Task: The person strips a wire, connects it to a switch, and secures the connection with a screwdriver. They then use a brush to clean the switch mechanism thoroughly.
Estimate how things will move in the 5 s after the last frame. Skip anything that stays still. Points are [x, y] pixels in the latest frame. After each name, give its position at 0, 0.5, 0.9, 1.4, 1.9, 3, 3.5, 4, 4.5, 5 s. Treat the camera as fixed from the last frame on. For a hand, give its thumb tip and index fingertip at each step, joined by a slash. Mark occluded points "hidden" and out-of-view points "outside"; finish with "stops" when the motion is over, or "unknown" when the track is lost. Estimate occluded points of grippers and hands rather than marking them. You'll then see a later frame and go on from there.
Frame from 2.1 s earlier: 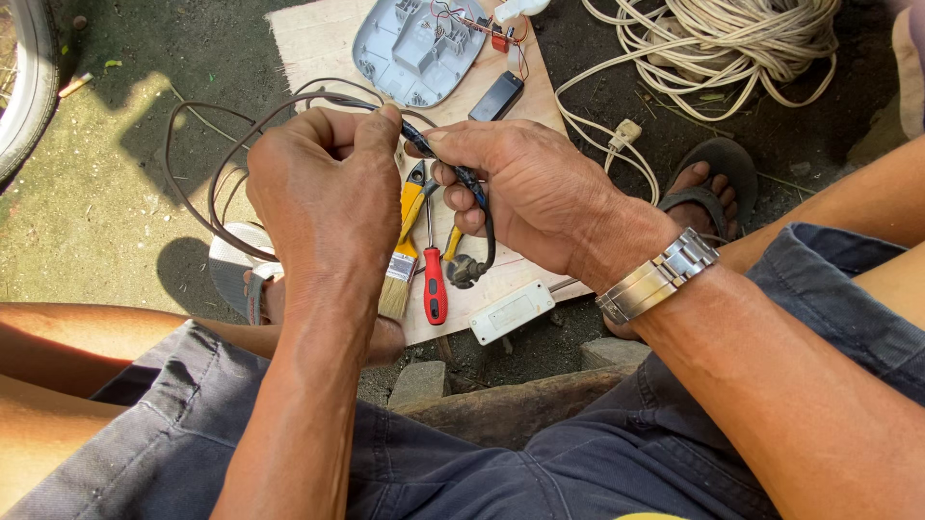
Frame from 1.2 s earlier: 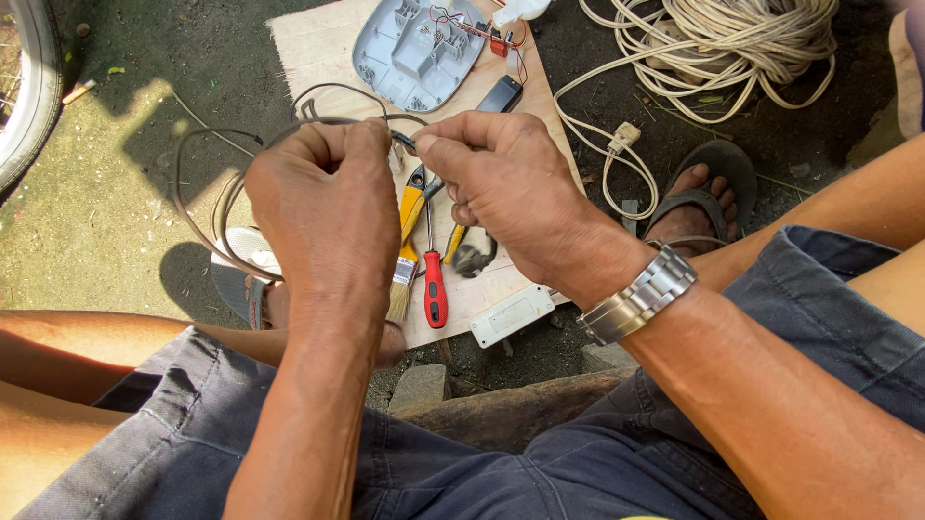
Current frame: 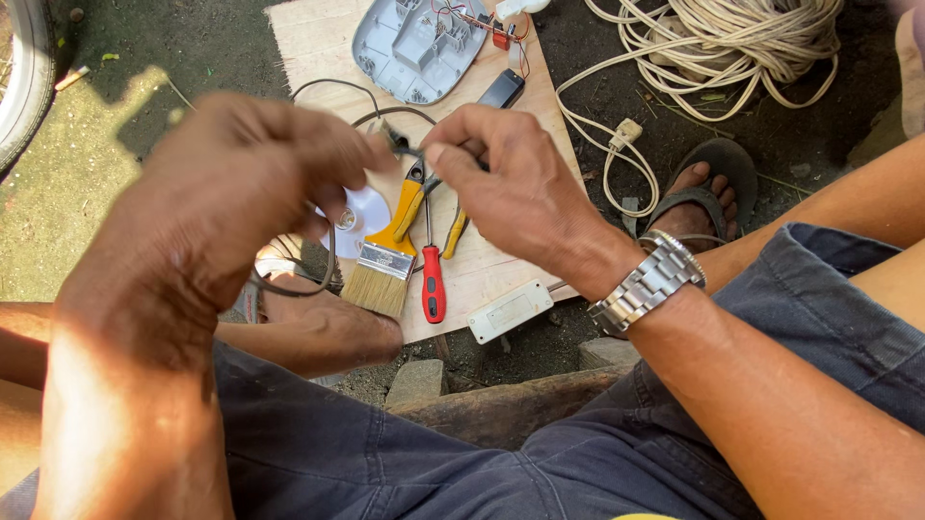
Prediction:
black power cord with plug: [409, 150] [437, 105] [444, 122] [421, 107] [412, 167] [384, 243] [413, 156] [409, 174] [408, 175] [409, 185]
left hand: [370, 163]/[372, 182] [431, 145]/[411, 53] [422, 124]/[428, 113] [402, 115]/[406, 143] [388, 105]/[382, 144] [371, 138]/[357, 178] [420, 187]/[382, 194] [420, 197]/[388, 213] [425, 204]/[401, 237] [381, 176]/[381, 217]
right hand: [433, 150]/[433, 152] [468, 103]/[465, 143] [466, 112]/[452, 149] [448, 113]/[441, 126] [433, 183]/[431, 144] [401, 247]/[396, 230] [443, 162]/[436, 164] [435, 178]/[426, 176] [434, 177]/[426, 179] [427, 184]/[424, 182]

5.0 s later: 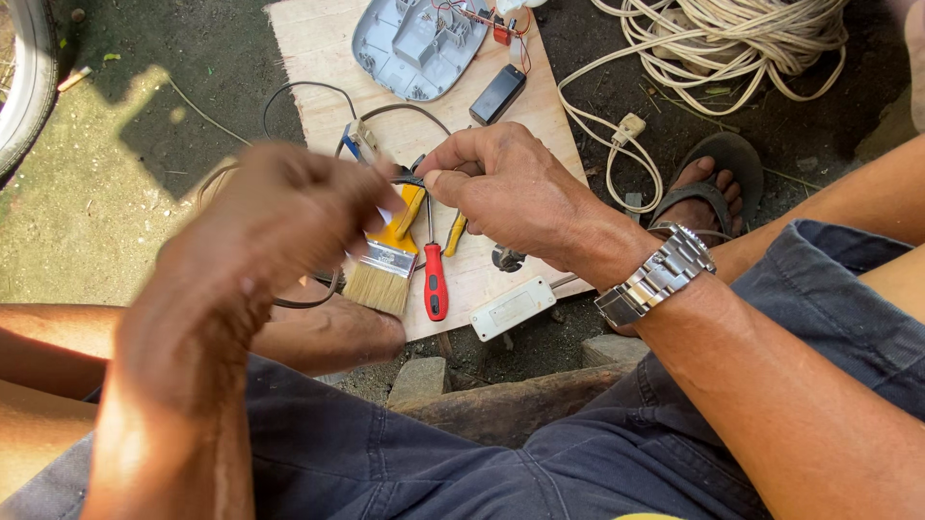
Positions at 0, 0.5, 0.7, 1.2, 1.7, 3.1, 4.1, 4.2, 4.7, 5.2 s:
black power cord with plug: [410, 181] [395, 212] [401, 210] [395, 217] [396, 216] [398, 197] [392, 169] [390, 163] [396, 179] [400, 220]
left hand: [382, 172]/[383, 213] [375, 152]/[343, 164] [402, 196]/[361, 174] [378, 198]/[369, 179] [348, 169]/[348, 169] [387, 212]/[370, 210] [365, 195]/[334, 202] [365, 218]/[350, 215] [370, 208]/[357, 186] [373, 206]/[372, 209]
right hand: [428, 179]/[426, 178] [423, 209]/[420, 208] [425, 215]/[423, 211] [424, 227]/[426, 222] [419, 229]/[420, 221] [416, 191]/[424, 204] [423, 176]/[434, 194] [423, 179]/[427, 190] [412, 206]/[416, 222] [414, 227]/[427, 224]

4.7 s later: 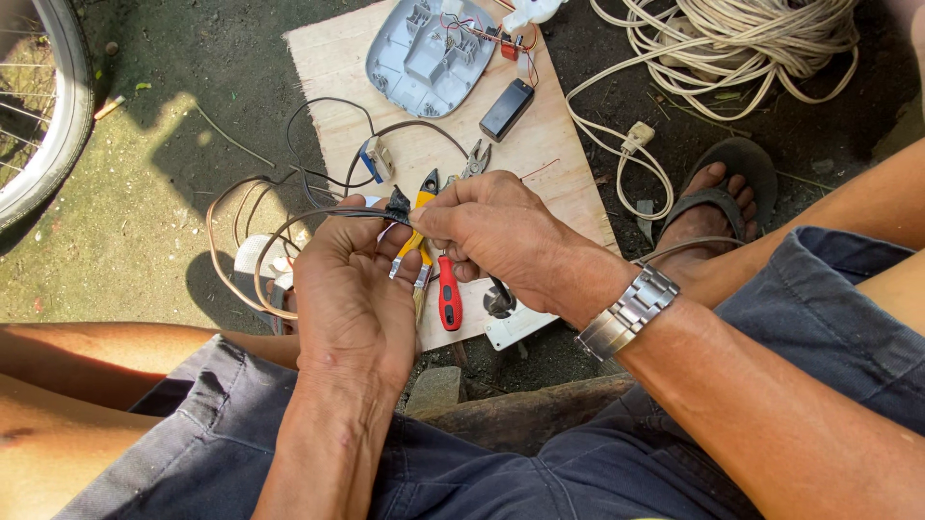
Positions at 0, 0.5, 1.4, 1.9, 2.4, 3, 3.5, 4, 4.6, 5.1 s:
black power cord with plug: [396, 214] [401, 246] [416, 209] [404, 247] [459, 308] [480, 382] stops
beige and blue switch: [376, 159] [376, 159] [376, 159] [376, 159] [368, 154] [422, 80] [509, 87] [518, 127] [485, 188] [511, 139]
red-handled screwdriver: [448, 283] [448, 283] [448, 283] [448, 283] [448, 283] [448, 283] [448, 283] [448, 283] [452, 310] [413, 289]
left hand: [379, 223]/[366, 201] [382, 219]/[381, 222] [396, 195]/[376, 176] [398, 248]/[394, 287] [379, 184]/[374, 185] [406, 169]/[420, 167] [457, 201]/[480, 192] [422, 268]/[414, 277] [455, 253]/[429, 252] [422, 241]/[412, 244]
right hand: [420, 219]/[424, 235] [422, 240]/[435, 236] [424, 185]/[449, 213] [438, 235]/[446, 232] [507, 288]/[486, 274] [505, 163]/[495, 173] [501, 105]/[526, 58] [505, 149]/[539, 94] [468, 205]/[474, 188] [514, 122]/[486, 98]

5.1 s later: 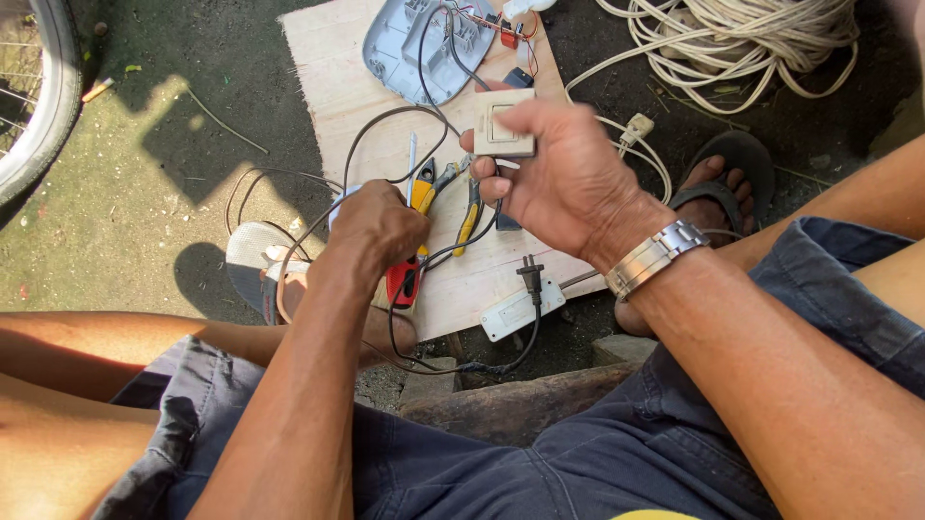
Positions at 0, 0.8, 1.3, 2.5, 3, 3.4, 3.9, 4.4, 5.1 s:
beige and blue switch: [504, 123] [513, 125] [512, 148] [510, 157] [511, 172] [510, 195] [513, 188] [517, 186] [520, 198]
red-handled screwdriver: [403, 274] [322, 140] [347, 117] [387, 150] [395, 170] [399, 190] [368, 197] [379, 211] [387, 234]
left hand: [414, 230]/[405, 233] [352, 149]/[346, 131] [329, 96]/[301, 85] [347, 181]/[372, 142] [401, 189]/[393, 155] [411, 200]/[395, 194] [411, 202]/[380, 220] [432, 226]/[378, 211] [447, 240]/[397, 267]
right hand: [507, 106]/[479, 82] [539, 82]/[479, 104] [541, 89]/[482, 128] [526, 101]/[475, 136] [521, 122]/[480, 155] [514, 147]/[481, 179] [532, 131]/[480, 181] [524, 139]/[482, 179] [521, 152]/[501, 195]

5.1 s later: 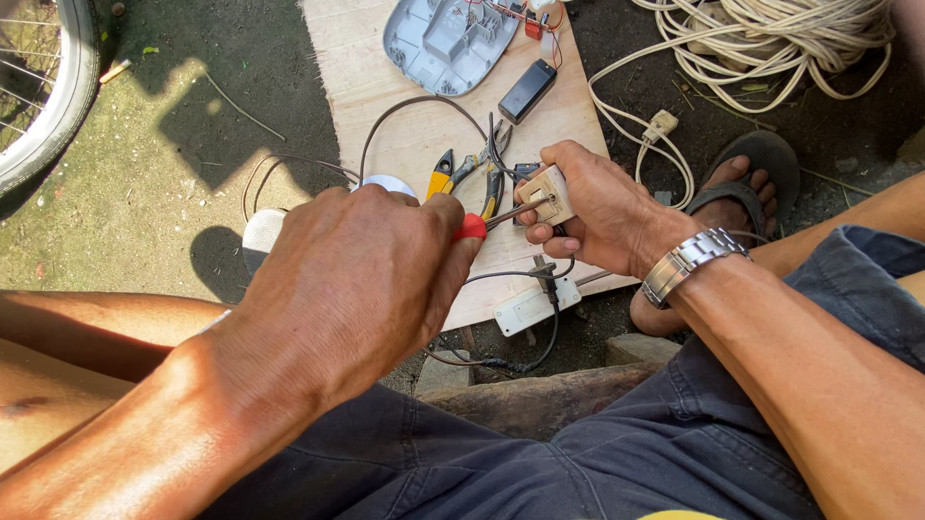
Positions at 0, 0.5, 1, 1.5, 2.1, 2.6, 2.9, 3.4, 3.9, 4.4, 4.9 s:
beige and blue switch: [546, 196] [548, 183] [550, 173] [547, 182] [540, 199] [542, 190] [548, 189] [551, 186] [554, 174] stops
red-handled screwdriver: [473, 227] [441, 236] [464, 203] [450, 232] [446, 223] [451, 225] [471, 216] [457, 221] [460, 206] [451, 212] [454, 205]
left hand: [477, 236]/[424, 261] [450, 199]/[469, 247] [459, 212]/[426, 207] [466, 226]/[455, 252] [451, 226]/[431, 248] [449, 259]/[420, 230] [464, 233]/[426, 222] [467, 247]/[439, 270] [463, 218]/[429, 218] [463, 262]/[418, 224] [438, 208]/[410, 232]
right hand: [549, 151]/[526, 193] [555, 133]/[526, 173] [574, 104]/[525, 159] [565, 106]/[528, 169] [519, 143]/[522, 204] [534, 118]/[525, 190] [545, 119]/[530, 184] [567, 111]/[531, 173] [587, 100]/[529, 162] stops

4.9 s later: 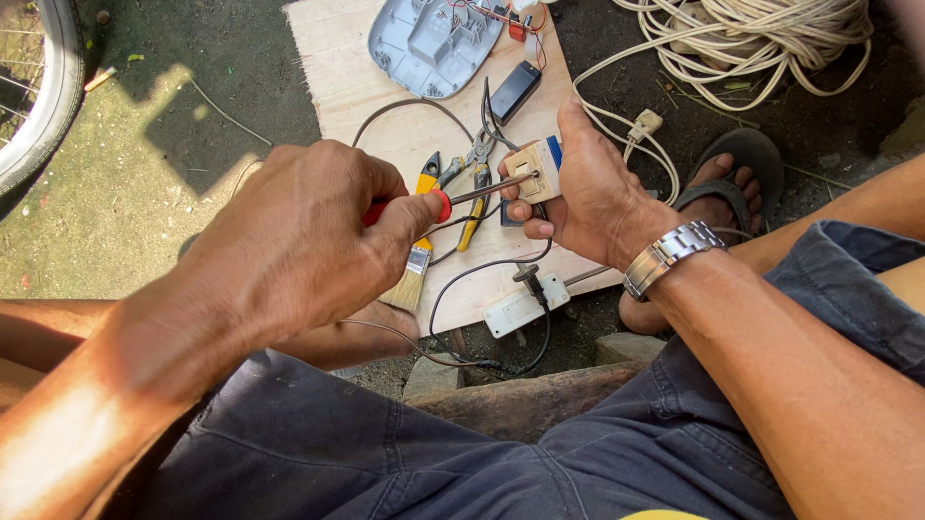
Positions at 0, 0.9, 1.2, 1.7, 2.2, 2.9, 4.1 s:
left hand: [419, 209]/[394, 234] [422, 212]/[391, 208] [469, 227]/[427, 178] [469, 235]/[430, 178] [471, 229]/[420, 199] [432, 219]/[392, 236] [447, 231]/[420, 220]

